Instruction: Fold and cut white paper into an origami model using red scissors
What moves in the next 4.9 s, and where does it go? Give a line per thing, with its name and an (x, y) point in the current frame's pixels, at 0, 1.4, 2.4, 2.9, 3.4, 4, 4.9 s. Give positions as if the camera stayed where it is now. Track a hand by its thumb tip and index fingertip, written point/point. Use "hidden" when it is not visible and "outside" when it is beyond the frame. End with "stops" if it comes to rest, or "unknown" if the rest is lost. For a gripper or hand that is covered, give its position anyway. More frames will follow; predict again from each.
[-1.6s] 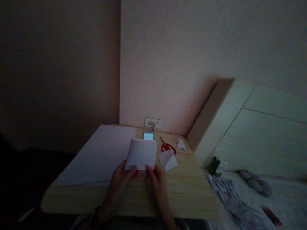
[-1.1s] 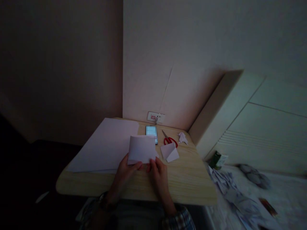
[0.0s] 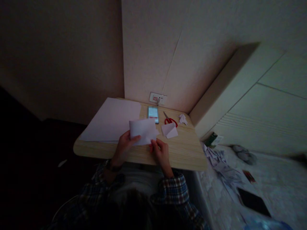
creased white paper rectangle: (143, 132) (144, 142) (142, 144) stops
left hand: (141, 135)/(140, 132) (143, 140)/(142, 136) (141, 137)/(140, 137) (139, 136)/(138, 136) (135, 133)/(132, 139) (134, 133)/(132, 138) (134, 133)/(133, 135)
right hand: (152, 139)/(151, 150) (151, 141)/(150, 147) (149, 142)/(146, 146) stops

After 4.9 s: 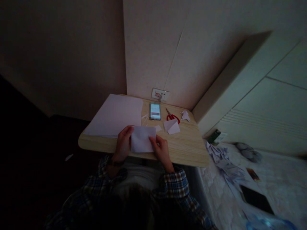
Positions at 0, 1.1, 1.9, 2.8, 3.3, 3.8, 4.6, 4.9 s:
creased white paper rectangle: (143, 139) (144, 139) (149, 136) (151, 134) (153, 133) (154, 133) stops
left hand: (135, 128)/(135, 130) (135, 126)/(135, 128) (140, 127)/(139, 129) (141, 130)/(140, 132) (143, 131)/(141, 134) stops
right hand: (150, 137)/(148, 142) (151, 137)/(149, 143) (156, 135)/(154, 141) (160, 134)/(157, 141) (160, 135)/(157, 139) (162, 134)/(158, 138) stops

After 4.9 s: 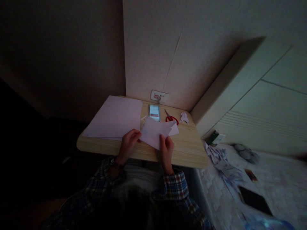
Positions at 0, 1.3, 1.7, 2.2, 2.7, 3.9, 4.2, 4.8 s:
creased white paper rectangle: (154, 133) (153, 128) (151, 128) (149, 127) (149, 126) (148, 127) (152, 131) (149, 137)
left hand: (143, 133)/(140, 135) (143, 133)/(140, 134) (144, 134)/(141, 135) (146, 135)/(142, 134) (148, 137)/(142, 132) (142, 133)/(140, 133) (144, 137)/(142, 138) (138, 131)/(141, 128)
right hand: (162, 135)/(157, 138) (157, 135)/(155, 138) (152, 138)/(153, 134) (150, 139)/(150, 135) (150, 139)/(148, 138) (152, 138)/(150, 141) (158, 134)/(155, 134) (165, 136)/(157, 133)

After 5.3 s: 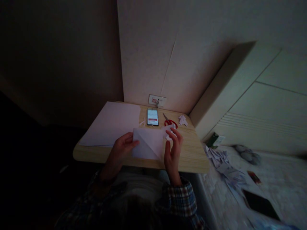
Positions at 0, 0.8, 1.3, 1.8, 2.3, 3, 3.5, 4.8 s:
creased white paper rectangle: (148, 144) (146, 144) (145, 147) (146, 147) (150, 147) (152, 146) (167, 141) (152, 145)
left hand: (142, 141)/(140, 137) (143, 140)/(139, 144) (142, 139)/(142, 141) (146, 138)/(146, 140) (150, 139)/(151, 143) (153, 141)/(153, 143) (136, 134)/(135, 134) (146, 139)/(147, 142)
right hand: (169, 141)/(167, 131) (156, 142)/(156, 144) (154, 143)/(154, 146) (154, 141)/(153, 142) (155, 140)/(155, 141) (157, 141)/(157, 146) (187, 136)/(188, 141) (161, 142)/(159, 143)

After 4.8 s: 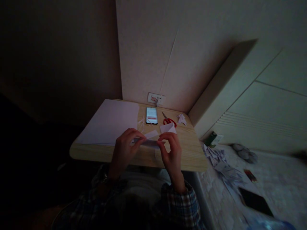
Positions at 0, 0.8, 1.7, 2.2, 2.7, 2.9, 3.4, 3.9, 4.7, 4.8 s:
left hand: (145, 137)/(145, 141) (149, 139)/(149, 142) (150, 141)/(151, 143) (145, 140)/(147, 142) (136, 138)/(138, 139) (142, 139)/(143, 138) (141, 138)/(139, 140) (150, 143)/(147, 144) (143, 137)/(139, 123) (142, 136)/(142, 125)
right hand: (159, 140)/(158, 142) (155, 142)/(152, 143) (155, 143)/(153, 143) (163, 142)/(161, 144) (170, 140)/(168, 142) (169, 139)/(167, 141) (168, 139)/(170, 139) (165, 140)/(164, 141) (162, 139)/(162, 143) (162, 140)/(162, 142)

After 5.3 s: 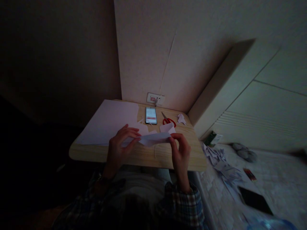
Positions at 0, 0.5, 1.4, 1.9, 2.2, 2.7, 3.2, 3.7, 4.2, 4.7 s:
creased white paper rectangle: (154, 138) (148, 140) (147, 139) (149, 138) (147, 138) (147, 137) (150, 142) (147, 153) (149, 138) (151, 148)
left hand: (139, 137)/(139, 141) (138, 134)/(135, 138) (136, 132)/(136, 131) (138, 134)/(138, 131) (136, 133)/(134, 124) (139, 136)/(140, 130) (134, 135)/(142, 131) (138, 137)/(141, 134) (139, 134)/(135, 142) (146, 139)/(146, 143)
right hand: (171, 137)/(169, 139) (161, 139)/(159, 138) (160, 139)/(159, 143) (164, 138)/(162, 133) (159, 141)/(165, 129) (161, 140)/(160, 134) (164, 141)/(161, 140) (166, 141)/(165, 143) (161, 138)/(159, 142) (161, 138)/(161, 139)

